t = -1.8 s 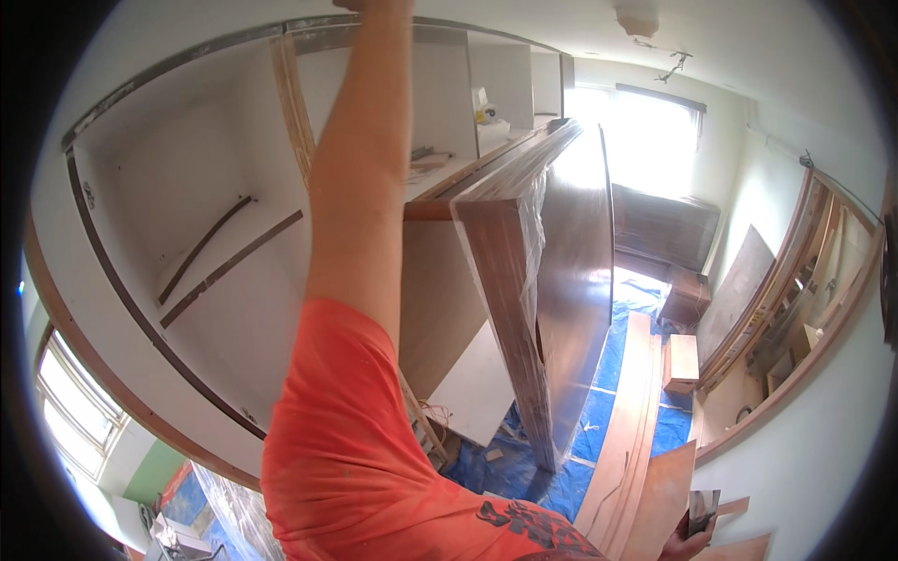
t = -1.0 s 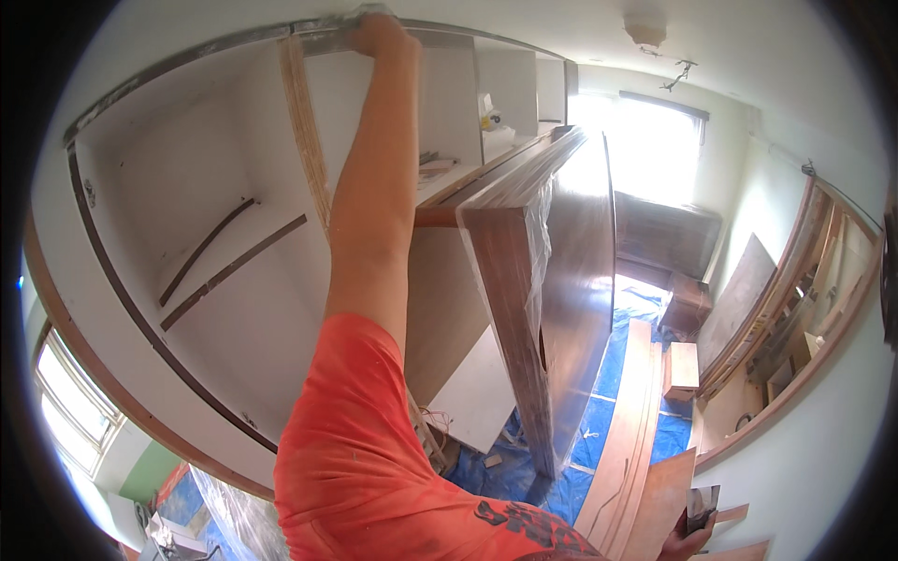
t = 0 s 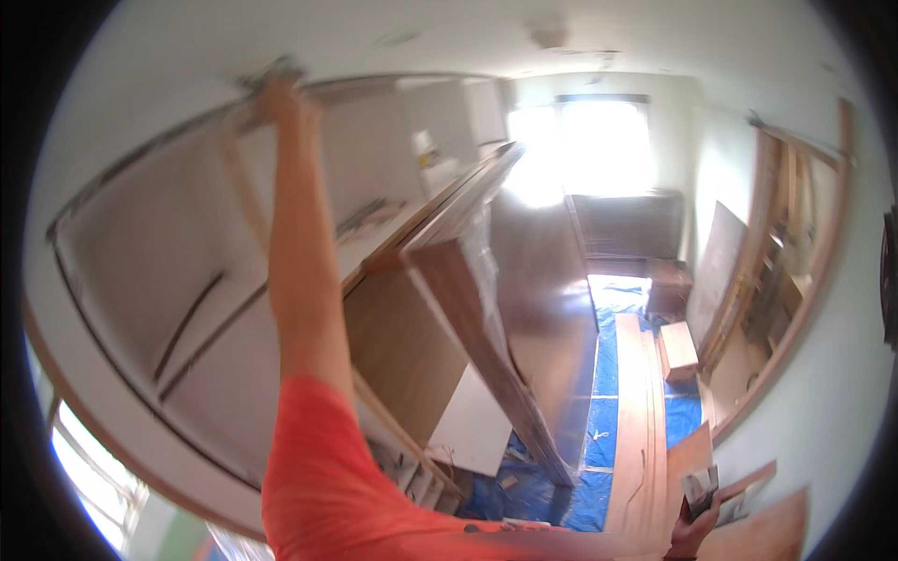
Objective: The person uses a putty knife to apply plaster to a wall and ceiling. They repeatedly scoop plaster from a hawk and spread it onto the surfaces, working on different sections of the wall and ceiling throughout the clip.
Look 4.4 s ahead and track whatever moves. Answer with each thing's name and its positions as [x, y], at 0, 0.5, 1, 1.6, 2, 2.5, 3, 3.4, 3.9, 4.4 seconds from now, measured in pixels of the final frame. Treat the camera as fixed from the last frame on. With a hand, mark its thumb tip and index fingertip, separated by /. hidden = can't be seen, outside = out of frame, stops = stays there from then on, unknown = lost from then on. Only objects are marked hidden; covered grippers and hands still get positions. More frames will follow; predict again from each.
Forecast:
wide metal putty blade: [274, 74] [621, 419] [577, 420] [507, 481] [528, 497] [470, 461] [438, 335] outside outside hidden
small metal hawk with plaster: [700, 489] [629, 452] [624, 433] [541, 460] [543, 476] [582, 445] [610, 427] [628, 407] [628, 394] [620, 384]
left hand: [300, 80]/[283, 76] [613, 436]/[628, 404] [572, 445]/[596, 417] [493, 464]/[488, 460] [525, 522]/[531, 501] [487, 466]/[478, 446] [431, 350]/[422, 342] outside outside unknown
right hand: [719, 491]/[710, 478] [655, 445]/[640, 434] [643, 421]/[628, 415] [568, 447]/[548, 458] [561, 464]/[540, 470] [603, 430]/[583, 429] [632, 413]/[614, 412] [646, 400]/[631, 392] [635, 400]/[630, 385] [629, 386]/[620, 375]

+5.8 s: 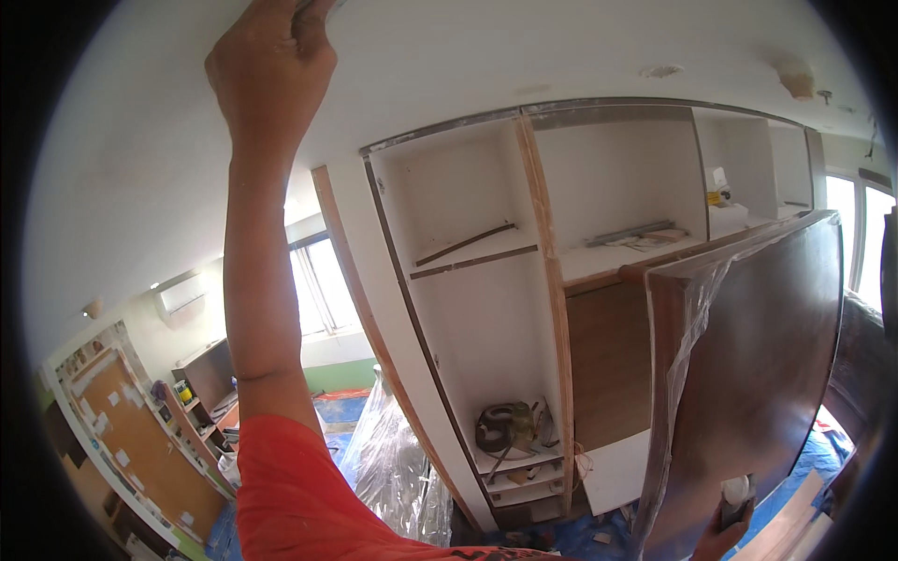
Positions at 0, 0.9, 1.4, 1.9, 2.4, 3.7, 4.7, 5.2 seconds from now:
wide metal putty blade: [320, 6] [338, 2] [401, 20] [354, 20] [399, 29] outside outside [387, 14]
small metal hawk with plaster: [737, 496] [741, 503] [739, 505] [734, 510] [731, 512] [730, 522] [729, 514] [730, 527]
left hand: outside outside [380, 47]/[416, 5] [376, 42]/[413, 3] [389, 56]/[417, 6] [340, 6]/outside outside [423, 19]/outside
right hand: [744, 498]/[746, 487] [738, 505]/[751, 495] [735, 509]/[748, 499] [743, 516]/[743, 504] [741, 520]/[741, 507] [732, 530]/[739, 518] [729, 527]/[736, 514] [724, 533]/[740, 522]

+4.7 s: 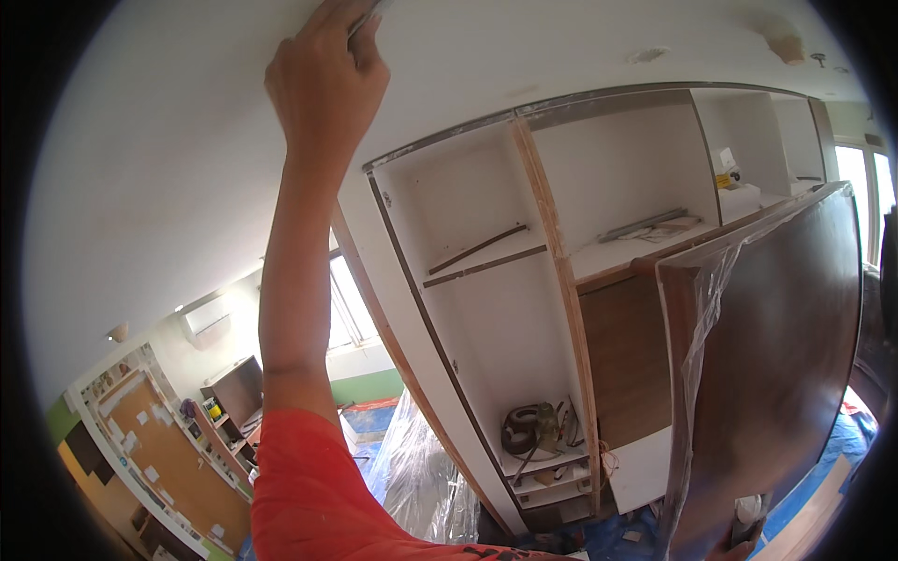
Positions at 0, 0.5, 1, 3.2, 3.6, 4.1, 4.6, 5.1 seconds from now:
wide metal putty blade: [362, 17] [351, 43] [356, 19] hidden [342, 16] [363, 22] [381, 20] outside
small metal hawk with plaster: [749, 511] [750, 525] [757, 523] [748, 514] [750, 513] [753, 529] [754, 534] [756, 536]
left hand: [370, 24]/[363, 9] [386, 42]/[397, 4] [386, 15]/outside outside [344, 15]/[321, 10] [357, 21]/[338, 28] [378, 16]/[360, 15] [375, 7]/outside
right hand: [749, 525]/[757, 511] [743, 531]/[760, 519] [759, 534]/[766, 518] [741, 523]/[758, 507] [742, 520]/[761, 508] [747, 532]/[767, 518] [747, 539]/[764, 530] [746, 542]/[769, 527]

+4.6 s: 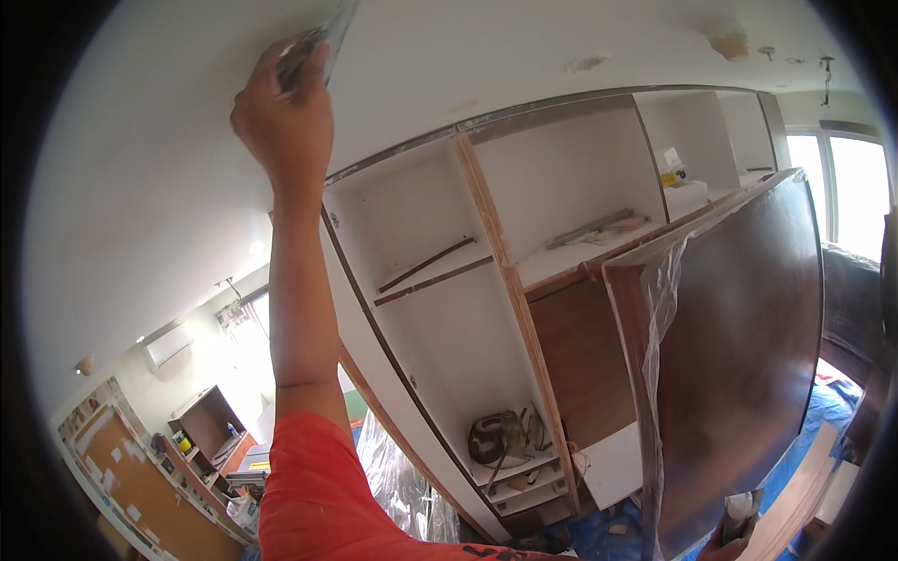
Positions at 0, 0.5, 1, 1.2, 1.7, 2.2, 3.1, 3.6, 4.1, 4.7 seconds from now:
wide metal putty blade: [320, 46] [331, 14] [331, 28] [324, 31] [303, 40] [309, 41] outside outside [463, 8] outside
small metal hawk with plaster: [741, 511] [743, 512] [743, 511] [744, 513] [739, 507] [743, 512] [744, 538] [746, 527] [753, 543] hidden
left hand: [317, 42]/[301, 42] [315, 34]/[317, 19] [326, 35]/[313, 26] [321, 35]/[308, 26] [338, 13]/[319, 8] [333, 17]/[316, 14] outside outside outside outside
right hand: [734, 516]/[751, 505] [734, 519]/[755, 502] [735, 517]/[753, 503] [736, 518]/[756, 504] [734, 512]/[753, 496] [742, 516]/[757, 495] [762, 546]/[759, 521] [758, 531]/[762, 510] [764, 559]/[767, 531] unknown

